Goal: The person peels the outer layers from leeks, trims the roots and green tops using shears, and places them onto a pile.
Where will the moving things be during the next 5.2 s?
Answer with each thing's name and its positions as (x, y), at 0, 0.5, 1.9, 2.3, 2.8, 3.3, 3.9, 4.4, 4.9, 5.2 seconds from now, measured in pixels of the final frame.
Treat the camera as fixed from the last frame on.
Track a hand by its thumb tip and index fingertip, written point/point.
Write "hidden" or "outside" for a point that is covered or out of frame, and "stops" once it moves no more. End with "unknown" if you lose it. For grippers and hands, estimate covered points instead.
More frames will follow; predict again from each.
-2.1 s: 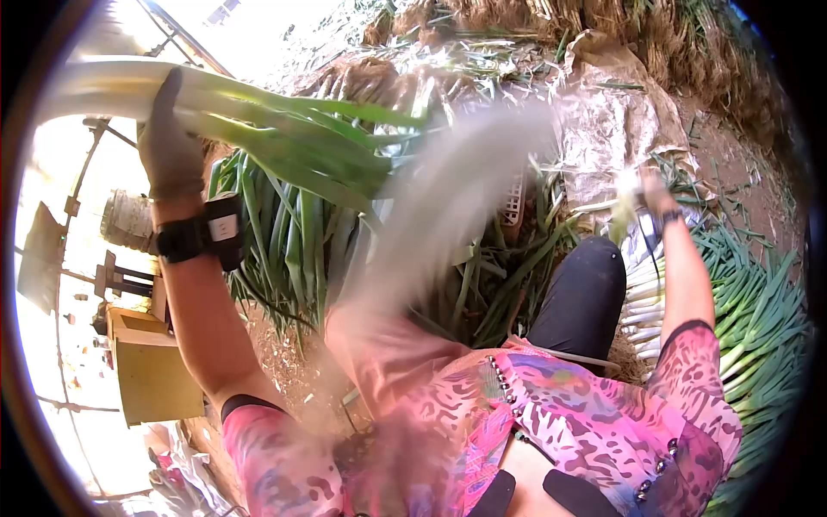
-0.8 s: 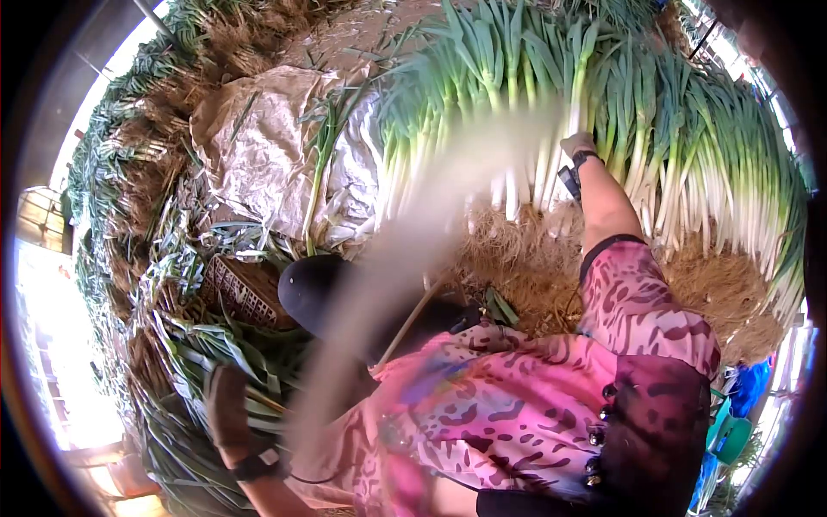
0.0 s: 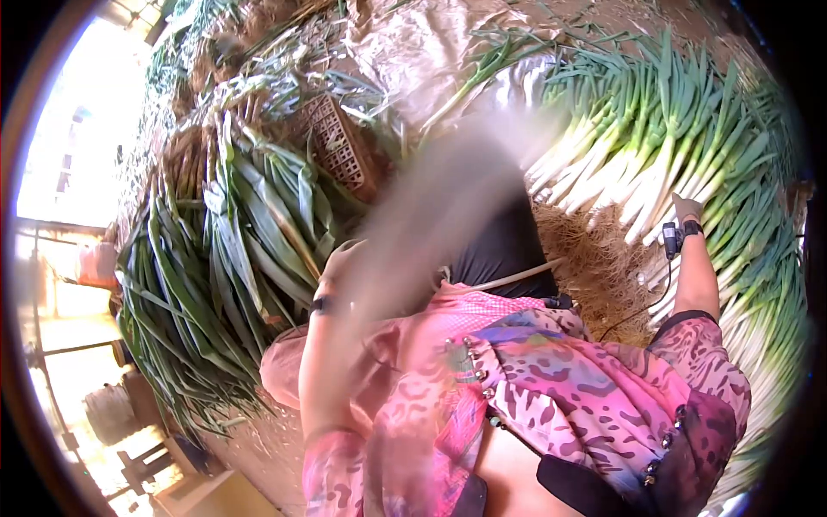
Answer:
metal air nozzle tool with hose: hidden hidden hidden hidden (402, 219) (370, 217) (371, 234) (372, 250) (374, 261) (386, 243)
thin yellowish leek: hidden hidden (383, 200) (313, 210) (167, 241) (117, 440) hidden hidden hidden hidden
slender leek: hidden hidden hidden hidden hidden hidden (306, 231) (317, 231) (320, 240) (324, 237)
left hand: (363, 243)/(369, 241) (424, 280)/(425, 280) (377, 217)/(394, 217) (343, 220)/(337, 208) (186, 247)/(185, 236) (103, 414)/(90, 391) (328, 240)/(328, 242) (342, 236)/(344, 235) (351, 246)/(346, 243) (345, 247)/(346, 245)
right hand: (672, 191)/(691, 204) (471, 147)/(469, 127) (388, 204)/(388, 211) (388, 199)/(401, 211) (374, 190)/(384, 200) (363, 226)/(361, 208) (362, 242)/(374, 217) (388, 281)/(384, 257) (389, 285)/(393, 268) (362, 244)/(376, 239)

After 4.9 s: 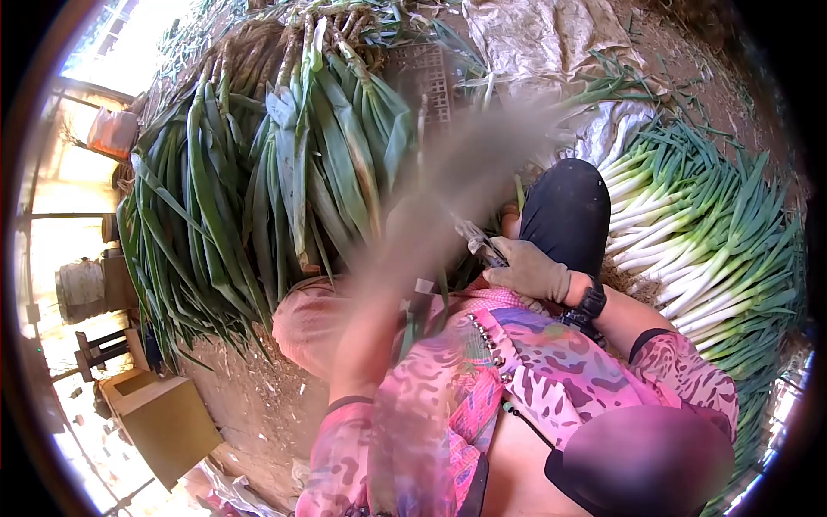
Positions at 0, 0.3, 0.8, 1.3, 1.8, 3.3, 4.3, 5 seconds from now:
metal air nozzle tool with hose: (477, 240) (476, 222) (474, 192) (458, 178) (448, 161) (473, 199) (482, 179) (493, 206)
slender leek: (423, 194) (426, 192) (431, 185) (459, 147) (459, 147) hidden hidden hidden
leafy leek handful: hidden hidden (306, 144) (298, 117) (339, 152) (417, 173) (429, 166) (438, 163)
left hand: (442, 211)/(436, 204) (434, 208)/(432, 206) (443, 208)/(440, 207) (305, 124)/(272, 119) (319, 159)/(325, 158) (431, 174)/(426, 183) (439, 176)/(440, 178) (457, 170)/(457, 174)
right hand: (487, 272)/(490, 255) (454, 214)/(464, 213) (446, 166)/(458, 176) (444, 180)/(452, 181) (442, 178)/(454, 181) (471, 220)/(474, 218) (465, 162)/(467, 171) (497, 228)/(508, 222)

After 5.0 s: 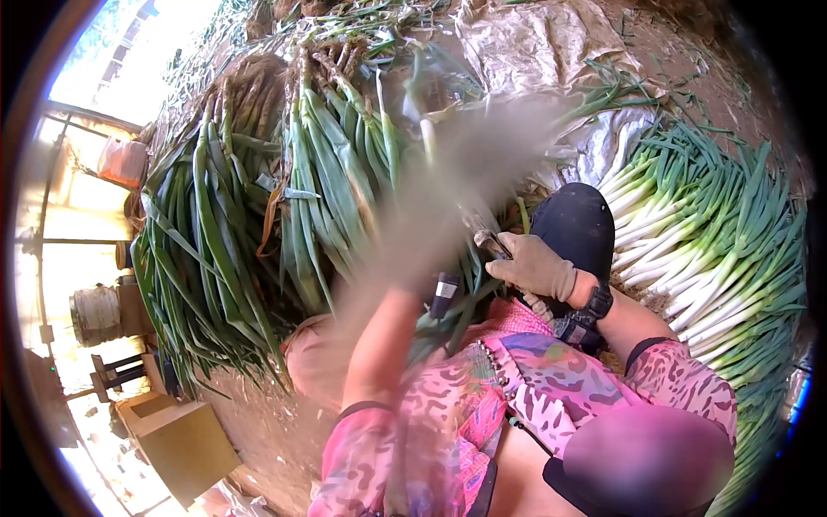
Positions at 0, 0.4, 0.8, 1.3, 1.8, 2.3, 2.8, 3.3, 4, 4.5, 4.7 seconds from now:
metal air nozzle tool with hose: (487, 240) (489, 237) (484, 227) (474, 189) (479, 195) (474, 195) (448, 191) (468, 176) (473, 170) (474, 179) (485, 235)
leafy leek handful: (433, 200) (438, 205) (432, 203) (442, 209) (444, 203) (448, 208) (450, 211) (450, 211) (450, 211) (450, 211) hidden
long green leek: hidden hidden hidden hidden hidden hidden (297, 145) (265, 168) (273, 174) stops
thick leafy leek handful: hidden hidden hidden hidden hidden hidden hidden (344, 121) (354, 108) (402, 135) (413, 190)
left hand: (453, 205)/(454, 208) (470, 215)/(466, 213) (431, 204)/(444, 206) (427, 219)/(445, 217) (430, 219)/(446, 215) (456, 224)/(444, 228) (320, 147)/(285, 155) (274, 180)/(261, 189) (372, 120)/(347, 118) (426, 177)/(408, 174) (416, 177)/(402, 183)
right hand: (491, 262)/(504, 254) (486, 254)/(499, 248) (461, 212)/(472, 212) (435, 167)/(448, 171) (443, 171)/(455, 174) (438, 174)/(448, 169) (426, 184)/(431, 175) (439, 156)/(447, 155) (442, 147)/(445, 139) (447, 156)/(452, 152) (459, 214)/(469, 217)

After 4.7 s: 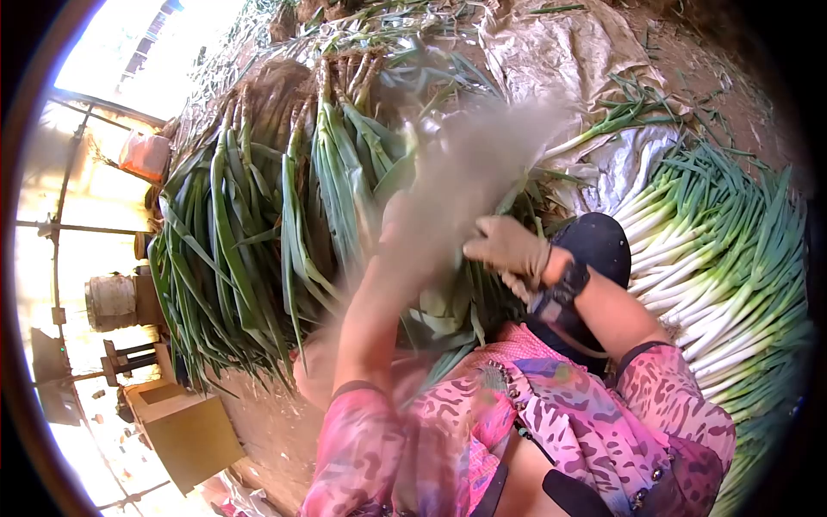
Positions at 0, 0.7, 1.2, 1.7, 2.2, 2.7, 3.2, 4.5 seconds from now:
metal air nozzle tool with hose: (495, 265) (472, 220) (481, 242) (495, 232) (510, 222) (507, 225) hidden (472, 240)
thick leafy leek handful: (426, 213) (434, 210) (441, 204) (451, 215) (445, 212) (455, 211) (457, 218) (454, 247)
dark-leaved leek handful: hidden hidden hidden hidden hidden hidden (334, 153) (399, 213)
left hand: (431, 199)/(418, 203) (431, 216)/(428, 218) (445, 209)/(456, 218) (447, 230)/(451, 234) (432, 233)/(454, 230) (447, 233)/(468, 233) (449, 231)/(468, 232) (427, 253)/(402, 243)
right hand: (470, 243)/(480, 246) (439, 198)/(447, 194) (477, 255)/(485, 254) (442, 186)/(443, 171) (489, 211)/(489, 219) (486, 211)/(492, 212) (445, 177)/(440, 172) (451, 233)/(456, 230)

